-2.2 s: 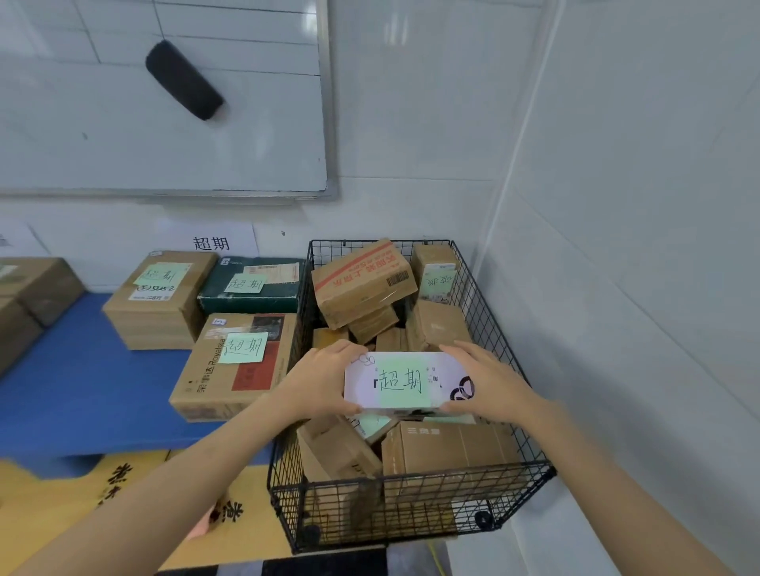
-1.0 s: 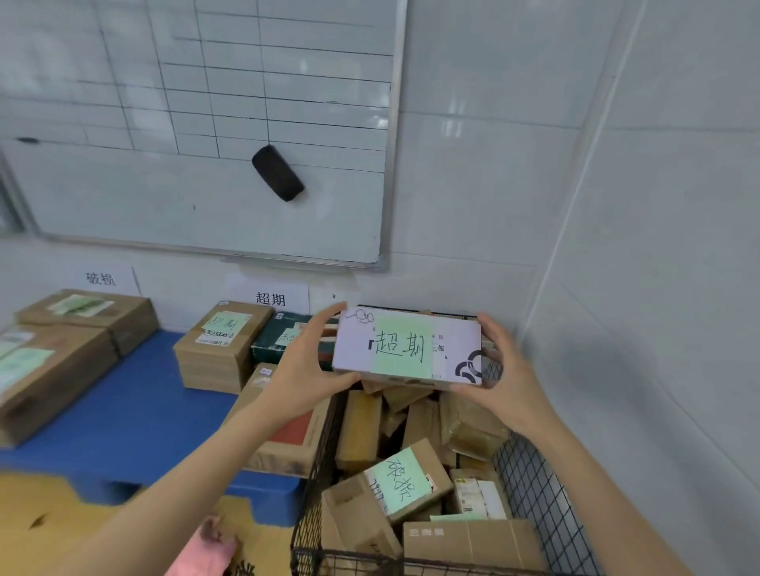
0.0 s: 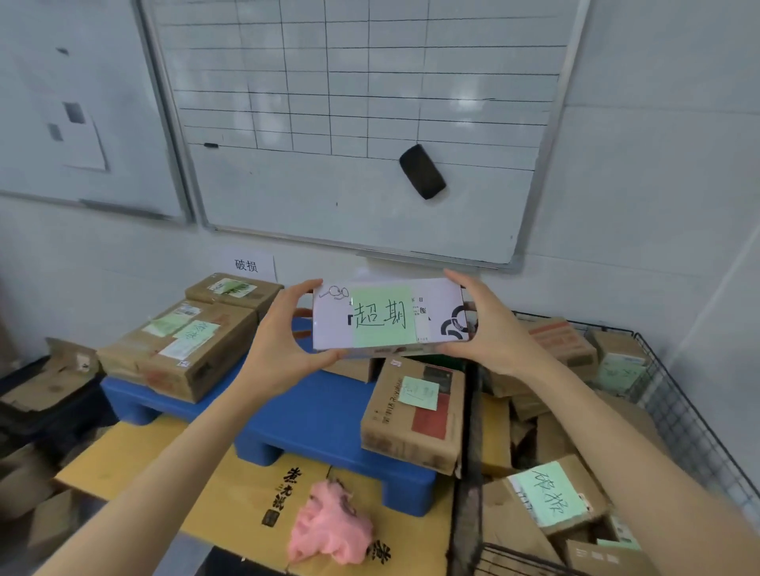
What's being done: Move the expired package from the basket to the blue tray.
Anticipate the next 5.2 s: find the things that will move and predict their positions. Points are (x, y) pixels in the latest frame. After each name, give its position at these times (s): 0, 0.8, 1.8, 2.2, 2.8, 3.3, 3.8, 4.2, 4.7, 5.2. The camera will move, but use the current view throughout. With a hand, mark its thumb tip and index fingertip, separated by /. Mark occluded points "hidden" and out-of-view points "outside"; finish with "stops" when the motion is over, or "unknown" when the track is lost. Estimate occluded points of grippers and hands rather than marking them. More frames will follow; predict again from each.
white box with green note: (389, 316) (289, 361) (337, 378) (339, 375) (333, 373) stops
left hand: (344, 349)/(321, 281) (247, 377)/(244, 330) (303, 377)/(306, 344) (308, 373)/(311, 341) (302, 353)/(304, 323) (300, 329)/(307, 303) (372, 349)/(380, 310) (493, 391)/(495, 336) (628, 484)/(625, 411) (616, 540)/(619, 486)
right hand: (431, 348)/(445, 270) (336, 351)/(354, 310) (380, 366)/(392, 328) (385, 364)/(397, 325) (380, 361)/(394, 322) (365, 354)/(384, 314) (432, 368)/(462, 320) (567, 430)/(600, 371) (713, 530)/(722, 448) (715, 575)/(686, 505)

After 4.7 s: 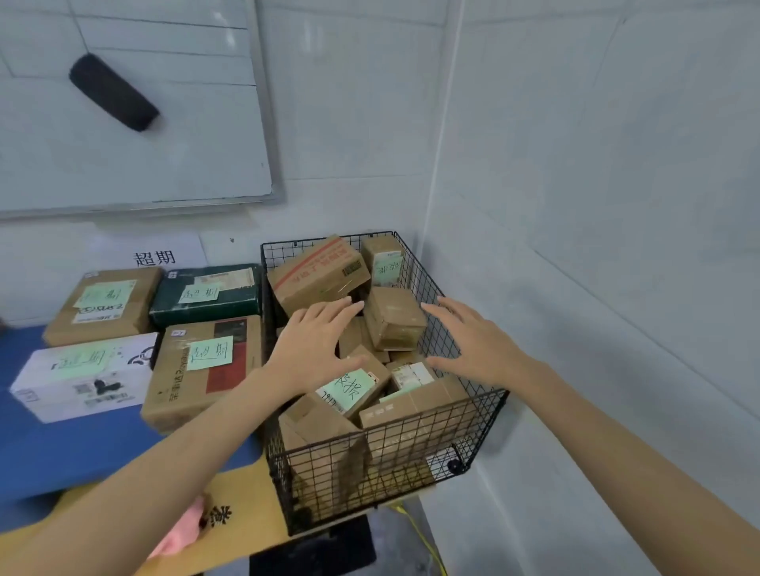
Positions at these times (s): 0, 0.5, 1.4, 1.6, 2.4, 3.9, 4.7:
long brown box with green note on white label: (418, 418) (418, 418) (414, 412) (416, 411) (396, 302) (305, 230) (90, 301)
left hand: (370, 352)/(362, 296) (381, 394)/(382, 354) (385, 424)/(381, 406) (384, 423)/(379, 410) (366, 316)/(363, 293) (281, 263)/(223, 209) (80, 347)/outside
right hand: (423, 356)/(423, 298) (437, 383)/(421, 346) (431, 402)/(427, 377) (429, 402)/(428, 379) (423, 301)/(426, 278) (333, 251)/(361, 199) (146, 313)/(163, 237)

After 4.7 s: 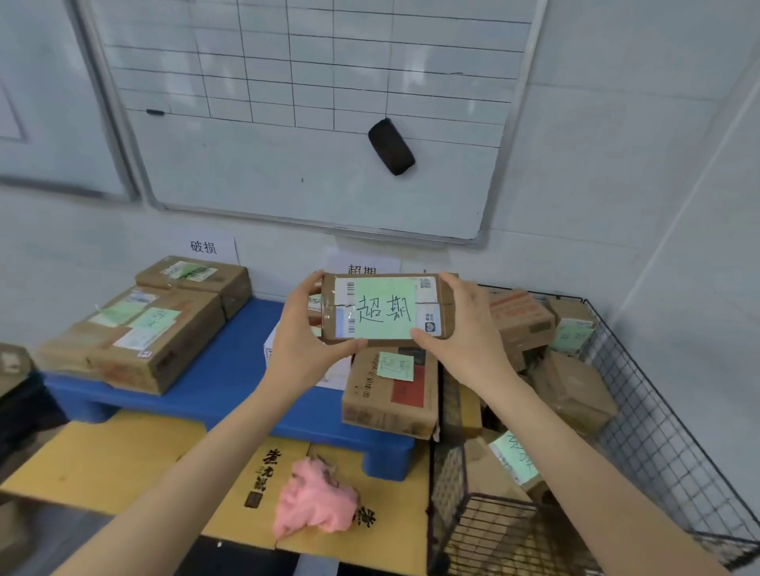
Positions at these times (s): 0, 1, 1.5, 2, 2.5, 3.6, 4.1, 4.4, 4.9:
long brown box with green note on white label: (387, 308) (271, 371) (286, 378) (292, 379) (298, 375) stops
brown box with red stripe: (520, 321) (520, 321) (520, 321) (520, 321) (520, 321) (520, 321) (520, 321) (504, 321) (504, 322)
left hand: (363, 339)/(324, 269) (240, 389)/(236, 345) (262, 393)/(260, 354) (266, 394)/(264, 355) (265, 364)/(273, 332) (529, 341)/(503, 297) (523, 350)/(500, 317) (512, 356)/(488, 323) (510, 347)/(487, 315)
right hand: (413, 327)/(440, 270) (289, 382)/(309, 352) (316, 374)/(331, 346) (322, 373)/(340, 349) (318, 359)/(335, 337) (566, 355)/(571, 312) (561, 346)/(567, 318) (543, 338)/(547, 309) (540, 337)/(545, 315)

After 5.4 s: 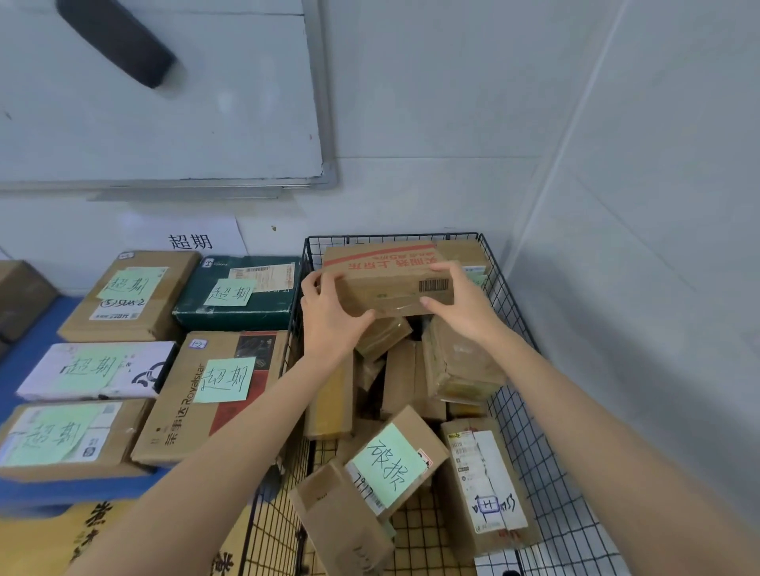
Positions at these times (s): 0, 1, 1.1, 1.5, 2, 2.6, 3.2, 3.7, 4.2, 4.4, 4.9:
brown box with red stripe: (387, 278) (436, 118) (441, 101) (459, 80) (450, 112) (431, 65) (397, 18) (367, 16) (316, 1) (318, 8) (326, 76)
left hand: (376, 310)/(343, 273) (375, 161)/(293, 71) (373, 142)/(284, 41) (414, 119)/outside (377, 149)/(314, 30) (361, 159)/(285, 66) (329, 128)/(280, 90) (313, 136)/(250, 74) (332, 147)/(228, 79) (345, 150)/(246, 90) (260, 136)/(102, 53)
right hand: (420, 298)/(431, 264) (517, 122)/(593, 39) (519, 109)/outside (540, 89)/outside (554, 100)/outside (506, 104)/outside (439, 122)/(509, 14) (424, 114)/outside (423, 94)/(498, 9) (409, 99)/outside (425, 104)/outside

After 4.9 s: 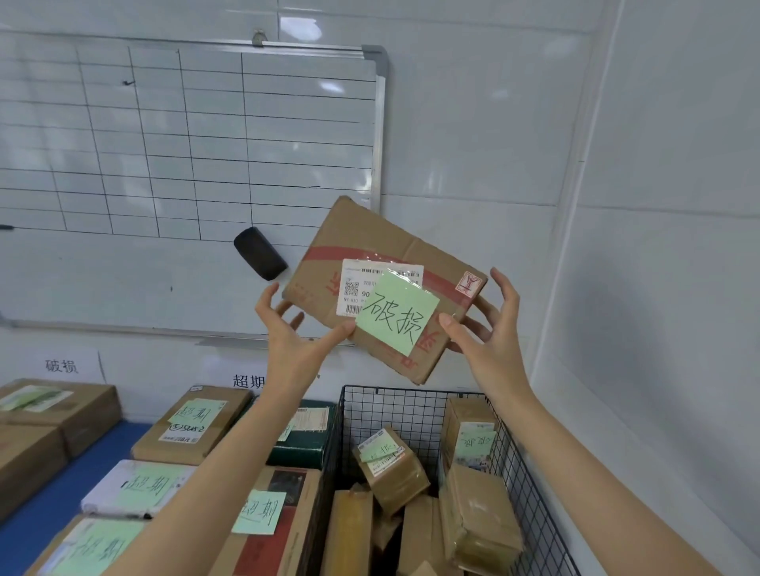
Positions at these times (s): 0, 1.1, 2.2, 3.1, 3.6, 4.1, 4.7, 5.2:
brown box with red stripe: (385, 290) (343, 325) outside outside outside outside outside outside
left hand: (352, 322)/(284, 281) (300, 387)/(250, 339) outside outside outside outside outside outside
right hand: (440, 317)/(486, 268) (380, 373)/(430, 303) outside/(9, 324) outside outside outside/(11, 320) outside/(22, 350) (41, 385)/(89, 365)

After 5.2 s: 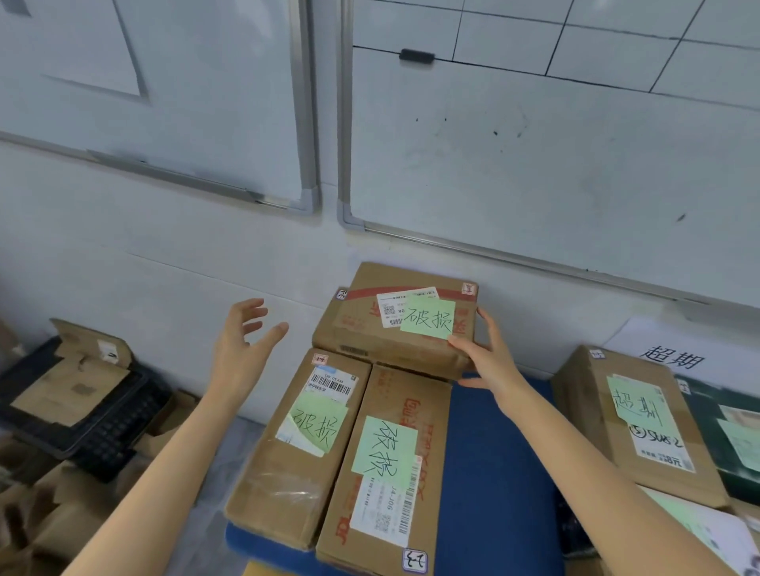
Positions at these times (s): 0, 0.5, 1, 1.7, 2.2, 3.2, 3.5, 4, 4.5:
brown box with red stripe: (404, 318) (419, 323) (372, 312) (354, 311) (379, 314) hidden hidden hidden hidden
left hand: (284, 325)/(265, 302) (304, 319)/(288, 297) (279, 324)/(263, 303) (275, 331)/(263, 296) (377, 327)/(367, 283) outside unknown
right hand: (445, 337)/(476, 306) (462, 343)/(488, 316) (414, 329)/(440, 297) (401, 321)/(417, 295) (506, 347)/(525, 301) unknown

